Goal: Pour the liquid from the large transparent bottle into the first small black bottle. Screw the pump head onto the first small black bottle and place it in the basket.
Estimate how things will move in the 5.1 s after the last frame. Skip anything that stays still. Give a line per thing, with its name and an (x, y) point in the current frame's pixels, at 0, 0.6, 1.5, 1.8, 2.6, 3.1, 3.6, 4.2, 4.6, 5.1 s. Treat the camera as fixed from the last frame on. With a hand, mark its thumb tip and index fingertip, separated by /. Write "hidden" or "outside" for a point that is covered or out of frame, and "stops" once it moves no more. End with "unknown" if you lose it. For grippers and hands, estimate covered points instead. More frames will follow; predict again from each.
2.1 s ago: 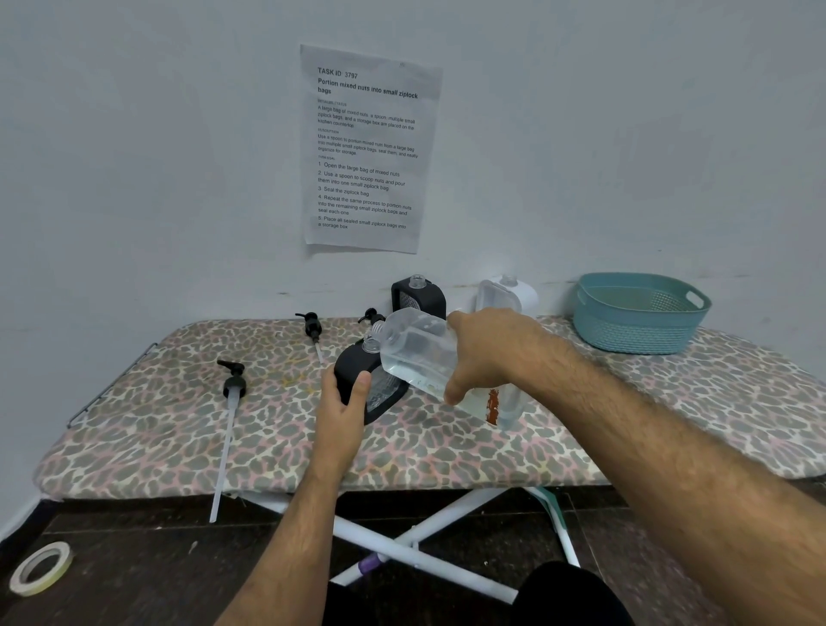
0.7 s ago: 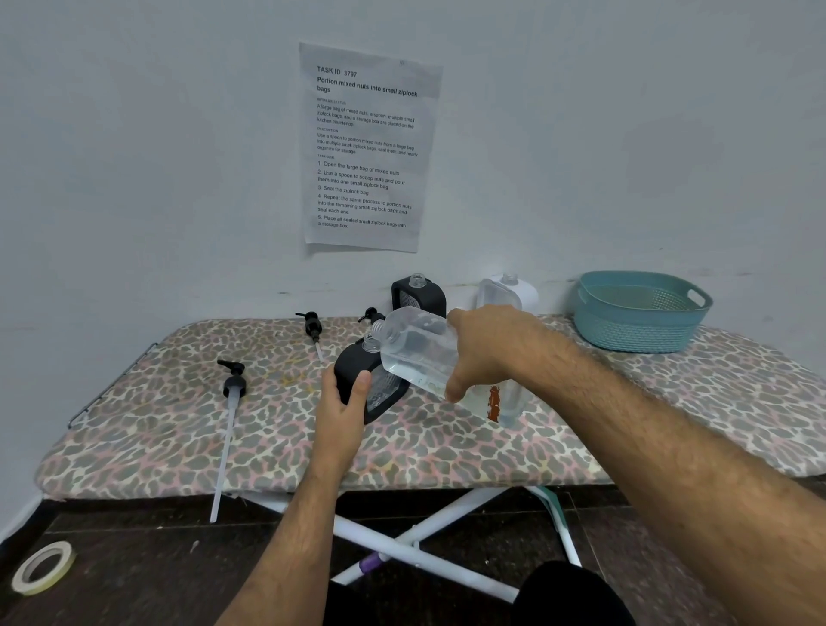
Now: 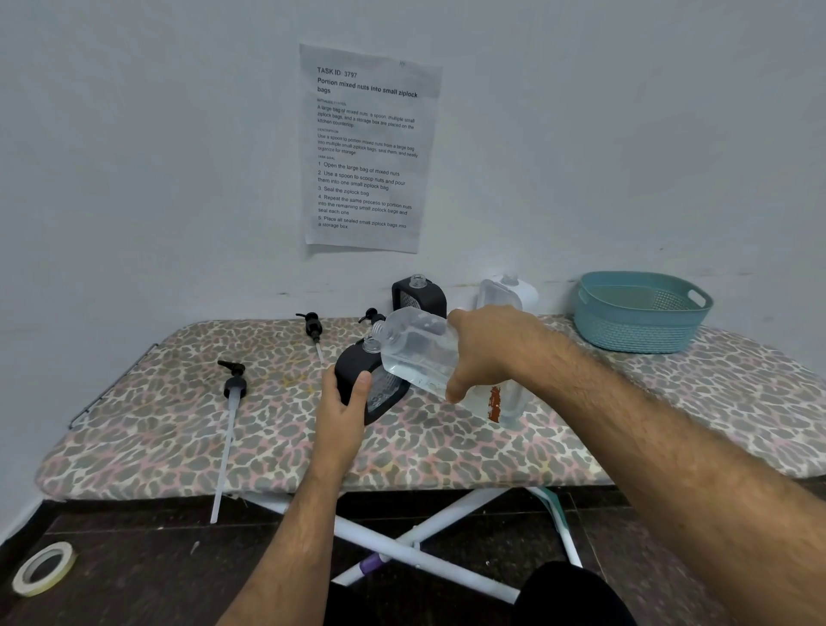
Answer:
large transparent bottle: (447, 363) (447, 376) (463, 366) (497, 359) (570, 337) (572, 338) (574, 348) stops
left hand: (370, 370)/(359, 362) (371, 368)/(357, 360) (372, 373)/(360, 362) (377, 376)/(357, 361) (386, 384)/(356, 359) (390, 386)/(355, 358) (368, 374)/(345, 362) (342, 363)/(334, 346) (320, 321)/(305, 321) (325, 302)/(310, 338)
right hand: (442, 393)/(449, 326) (444, 409)/(455, 340) (442, 401)/(482, 349) (465, 388)/(514, 352) (530, 355)/(589, 350) (529, 373)/(599, 353) (457, 386)/(467, 381) (409, 331)/(397, 335) (413, 337)/(392, 344) (415, 348)/(391, 356)

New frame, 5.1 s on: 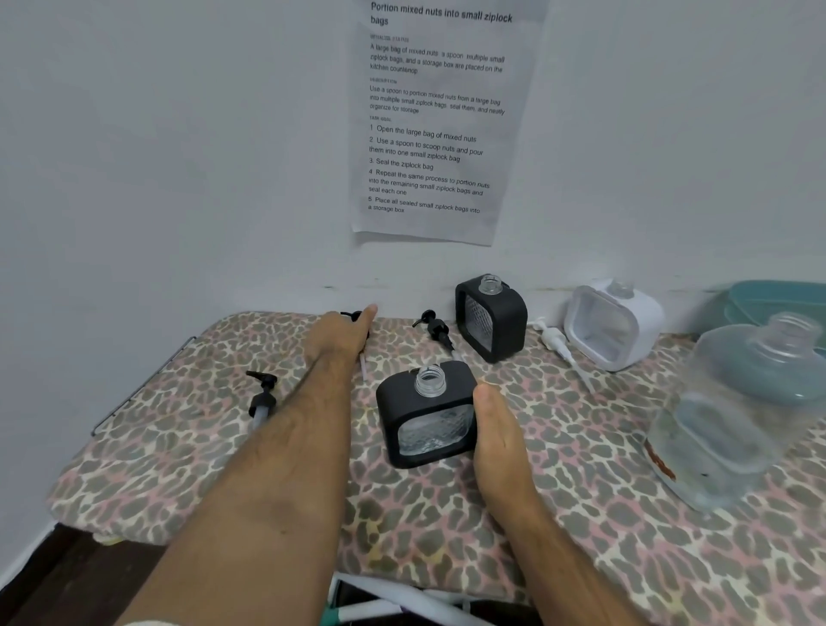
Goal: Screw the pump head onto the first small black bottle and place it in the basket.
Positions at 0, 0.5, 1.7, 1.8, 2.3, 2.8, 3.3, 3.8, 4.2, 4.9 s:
black pump head: (357, 323) (355, 321) (410, 306) (414, 315) (437, 345) (434, 360) stops
left hand: (373, 303)/(354, 346) (360, 303)/(351, 334) (424, 304)/(413, 296) (427, 313)/(414, 305) (448, 358)/(432, 337) (441, 371)/(428, 350) (424, 374)/(430, 349) (443, 374)/(416, 347) (457, 369)/(434, 353) (460, 376)/(430, 352)
right hand: (484, 389)/(450, 391) (482, 384)/(447, 389) (480, 385)/(454, 376) (478, 385)/(453, 378) (478, 384)/(450, 379) (477, 384)/(450, 379) (479, 386)/(449, 391) (478, 387)/(455, 383) (477, 387)/(459, 371) (478, 387)/(453, 375)

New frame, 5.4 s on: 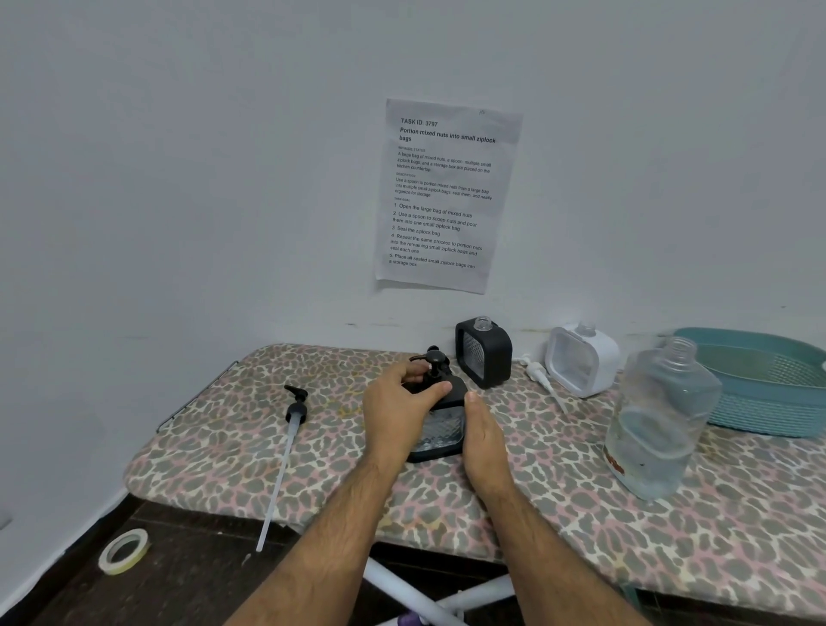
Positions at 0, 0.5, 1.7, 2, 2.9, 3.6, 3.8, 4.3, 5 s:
small black square bottle: (436, 421) (436, 420) (432, 422) (436, 424) (434, 423) (434, 420) (433, 419) (449, 410) (597, 276)
black pump head: (436, 370) (437, 369) (435, 370) (437, 370) (438, 370) (436, 369) (435, 371) (453, 358) (608, 202)
left hand: (448, 381)/(427, 366) (448, 378)/(430, 362) (444, 384)/(445, 364) (459, 379)/(432, 371) (455, 385)/(439, 373) (443, 387)/(419, 357) (427, 412)/(405, 376) (431, 401)/(423, 367) (572, 253)/(565, 224)
right hand: (469, 394)/(453, 387) (462, 383)/(448, 363) (457, 381)/(442, 365) (457, 382)/(444, 367) (457, 382)/(443, 367) (456, 380)/(444, 367) (455, 384)/(454, 365) (466, 391)/(473, 360) (639, 253)/(639, 220)

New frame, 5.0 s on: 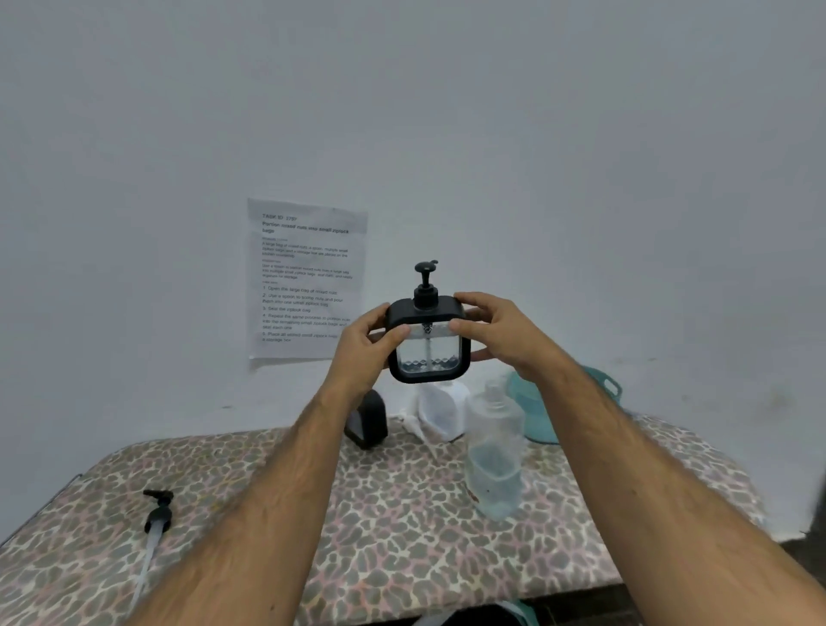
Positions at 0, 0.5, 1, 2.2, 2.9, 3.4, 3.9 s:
small black square bottle: (427, 341) (522, 318) (579, 338) (578, 390) (578, 399) (578, 397) (590, 382)
black pump head: (426, 285) (528, 265) (591, 293) (583, 359) (584, 370) (584, 370) (598, 358)
left hand: (405, 326)/(399, 303) (509, 294)/(507, 276) (568, 310)/(566, 315) (588, 370)/(592, 371) (582, 385)/(588, 381) (588, 381)/(583, 384) (600, 344)/(578, 335)
right hand: (452, 322)/(452, 295) (553, 301)/(557, 277) (600, 325)/(613, 312) (588, 377)/(604, 378) (586, 391)/(602, 387) (590, 392)/(600, 390) (603, 369)/(603, 380)

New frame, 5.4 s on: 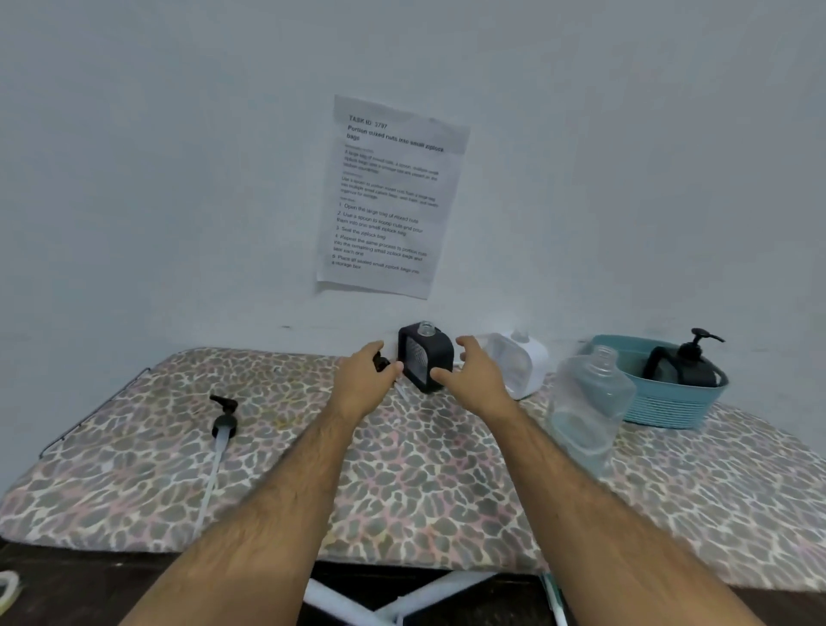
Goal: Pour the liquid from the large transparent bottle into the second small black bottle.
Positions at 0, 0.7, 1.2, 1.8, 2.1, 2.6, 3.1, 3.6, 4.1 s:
small black square bottle: (426, 356) (425, 355) (427, 348) (442, 423) (446, 441) (443, 439) stops
left hand: (401, 361)/(379, 341) (401, 327)/(403, 332) (403, 333)/(402, 325) (424, 431)/(414, 387) (433, 451)/(413, 410) (435, 448)/(406, 416) (443, 443)/(410, 416) (446, 449)/(424, 428) (442, 446)/(424, 417)
right hand: (437, 372)/(455, 344) (421, 363)/(439, 347) (431, 360)/(445, 328) (466, 431)/(469, 381) (472, 448)/(479, 394) (488, 448)/(495, 413) (562, 427)/(568, 446) (531, 438)/(611, 410) (549, 423)/(602, 407)

